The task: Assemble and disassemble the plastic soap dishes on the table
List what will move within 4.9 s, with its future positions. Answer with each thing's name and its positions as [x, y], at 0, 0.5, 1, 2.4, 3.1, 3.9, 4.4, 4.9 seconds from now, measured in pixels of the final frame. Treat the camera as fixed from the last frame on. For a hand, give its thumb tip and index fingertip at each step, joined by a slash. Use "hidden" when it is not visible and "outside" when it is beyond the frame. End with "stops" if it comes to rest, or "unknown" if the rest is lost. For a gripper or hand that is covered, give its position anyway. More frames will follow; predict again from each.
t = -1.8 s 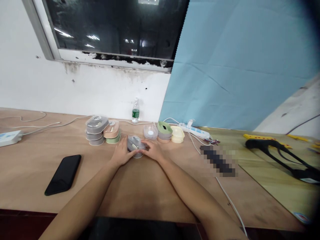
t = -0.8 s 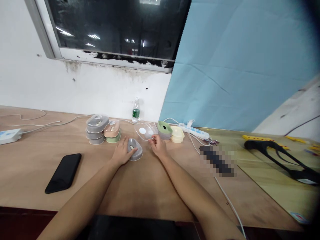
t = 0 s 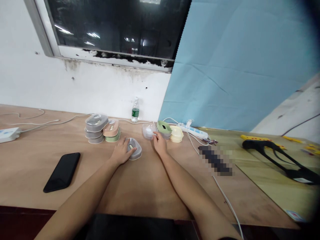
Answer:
gray slotted soap dish tray: [134, 148] [134, 148] [136, 150] [139, 141] [137, 141] [139, 142] [134, 135] [140, 130]
left hand: [135, 148]/[130, 140] [135, 148]/[131, 142] [135, 147]/[132, 140] [133, 148]/[133, 136] [132, 144]/[127, 133] [128, 144]/[129, 136] [128, 141]/[126, 138] [136, 144]/[133, 136]
right hand: [155, 136]/[153, 133] [152, 137]/[152, 131] [138, 161]/[137, 146] [145, 147]/[143, 140] [147, 145]/[143, 142] [149, 143]/[150, 148] [146, 142]/[147, 138] [144, 144]/[144, 142]

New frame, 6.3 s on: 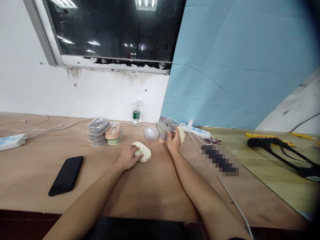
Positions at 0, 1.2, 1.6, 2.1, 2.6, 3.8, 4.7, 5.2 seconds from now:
cream soap dish base: [142, 151] [142, 151] [142, 151] [140, 142] [134, 139] [193, 123] [178, 129] [178, 129]
left hand: [142, 155]/[140, 149] [144, 158]/[142, 150] [144, 164]/[141, 148] [136, 145]/[135, 146] [124, 137]/[129, 138] [139, 151]/[140, 148] [103, 131]/[89, 124] [107, 134]/[91, 125]
right hand: [169, 132]/[175, 127] [171, 132]/[171, 127] [166, 135]/[167, 129] [142, 152]/[144, 139] [143, 149]/[141, 147] [186, 133]/[185, 131] [182, 135]/[180, 133] [172, 135]/[175, 130]

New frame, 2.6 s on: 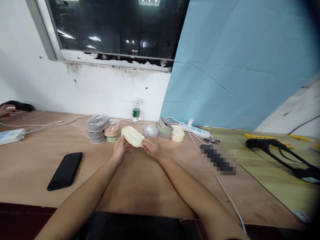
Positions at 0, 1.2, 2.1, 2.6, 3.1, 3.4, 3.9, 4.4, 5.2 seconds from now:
cream soap dish base: [133, 137] [193, 122] [178, 128] stops
clear plastic soap dish lid: [98, 121] [98, 121] [99, 121] [103, 120] [137, 142] [136, 141] [147, 138] [150, 133] [151, 128]
gray slotted soap dish tray: [98, 125] [98, 125] [99, 125] [104, 125] [137, 147] [136, 146] stops
left hand: [123, 134]/[129, 135] [138, 149]/[139, 146] [102, 128]/[89, 121] [106, 131]/[90, 121] [134, 151]/[133, 137] [132, 148]/[131, 135] [132, 148]/[131, 136] [132, 148]/[132, 138] [131, 145]/[130, 138]
right hand: [142, 147]/[140, 145] [186, 132]/[185, 130] [181, 134]/[180, 132] [172, 134]/[174, 129] [144, 152]/[143, 138] [144, 150]/[142, 139] [151, 136]/[150, 138] [154, 137]/[154, 136] [144, 146]/[143, 140]

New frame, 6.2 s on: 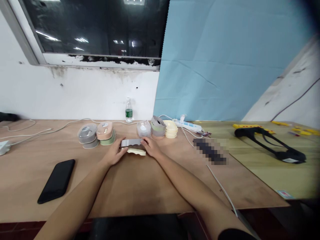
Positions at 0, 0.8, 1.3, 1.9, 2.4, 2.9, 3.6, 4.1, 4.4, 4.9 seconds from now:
gray slotted soap dish tray: [131, 142] [126, 141] [164, 113] [159, 119] stops
cream soap dish base: [137, 152] [137, 152] [133, 154] [134, 154] [133, 154] [133, 154] [129, 143] [140, 132] [173, 119] [173, 126]
left hand: [127, 149]/[125, 138] [116, 138]/[116, 134] [129, 148]/[129, 142] [130, 153]/[130, 145] [131, 162]/[131, 145] [131, 163]/[130, 143] [128, 149]/[123, 137] [128, 149]/[124, 135] [125, 146]/[124, 140] [125, 146]/[126, 142]
right hand: [141, 141]/[140, 140] [139, 146]/[135, 143] [166, 125]/[167, 122] [166, 122]/[165, 121] [165, 123]/[164, 123] [164, 123]/[164, 122] [146, 141]/[144, 137] [152, 136]/[151, 133] [178, 128]/[178, 127] [179, 128]/[176, 131]

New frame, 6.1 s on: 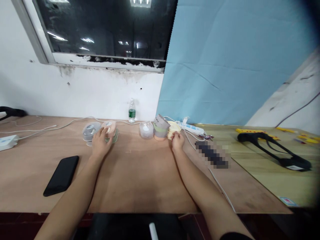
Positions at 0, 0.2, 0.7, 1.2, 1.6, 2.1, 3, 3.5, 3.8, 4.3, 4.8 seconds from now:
clear plastic soap dish lid: [109, 127] [110, 126] [112, 129] [135, 143] [135, 145] [135, 145] [136, 146] [138, 142] [143, 134] [147, 128] [146, 127]
pink slotted soap dish tray: [110, 131] [111, 130] [113, 135] [136, 149] [135, 150] [135, 150] [136, 150] [134, 151] [133, 149] stops
left hand: [112, 136]/[108, 128] [114, 139]/[109, 128] [117, 139]/[115, 130] [138, 160]/[139, 145] [136, 157]/[133, 139] [136, 158]/[133, 139] [134, 157]/[132, 141] [133, 159]/[129, 135] [132, 158]/[126, 133] [132, 156]/[130, 141] [132, 156]/[130, 142]

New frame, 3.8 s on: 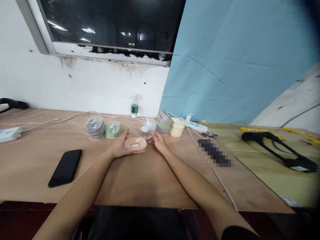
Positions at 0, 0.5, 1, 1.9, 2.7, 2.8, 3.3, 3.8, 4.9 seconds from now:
clear plastic soap dish lid: [146, 130] [150, 123] stops
pink slotted soap dish tray: [135, 145] [135, 144] [135, 144] [135, 143] [135, 143] [135, 143] [136, 143] [134, 140] [135, 137]
left hand: [134, 153]/[129, 128] [135, 151]/[133, 137] [135, 152]/[133, 138] [134, 151]/[133, 138] [135, 151]/[133, 138] [135, 151]/[133, 138] [135, 151]/[133, 139] [134, 147]/[127, 129] [133, 151]/[129, 130]
right hand: [152, 132]/[149, 134] [151, 130]/[151, 131] [145, 137]/[145, 136] [149, 133]/[148, 126] [147, 134]/[145, 125] [147, 134]/[145, 125] [148, 133]/[149, 124] [138, 147]/[137, 135] [142, 140]/[143, 137]

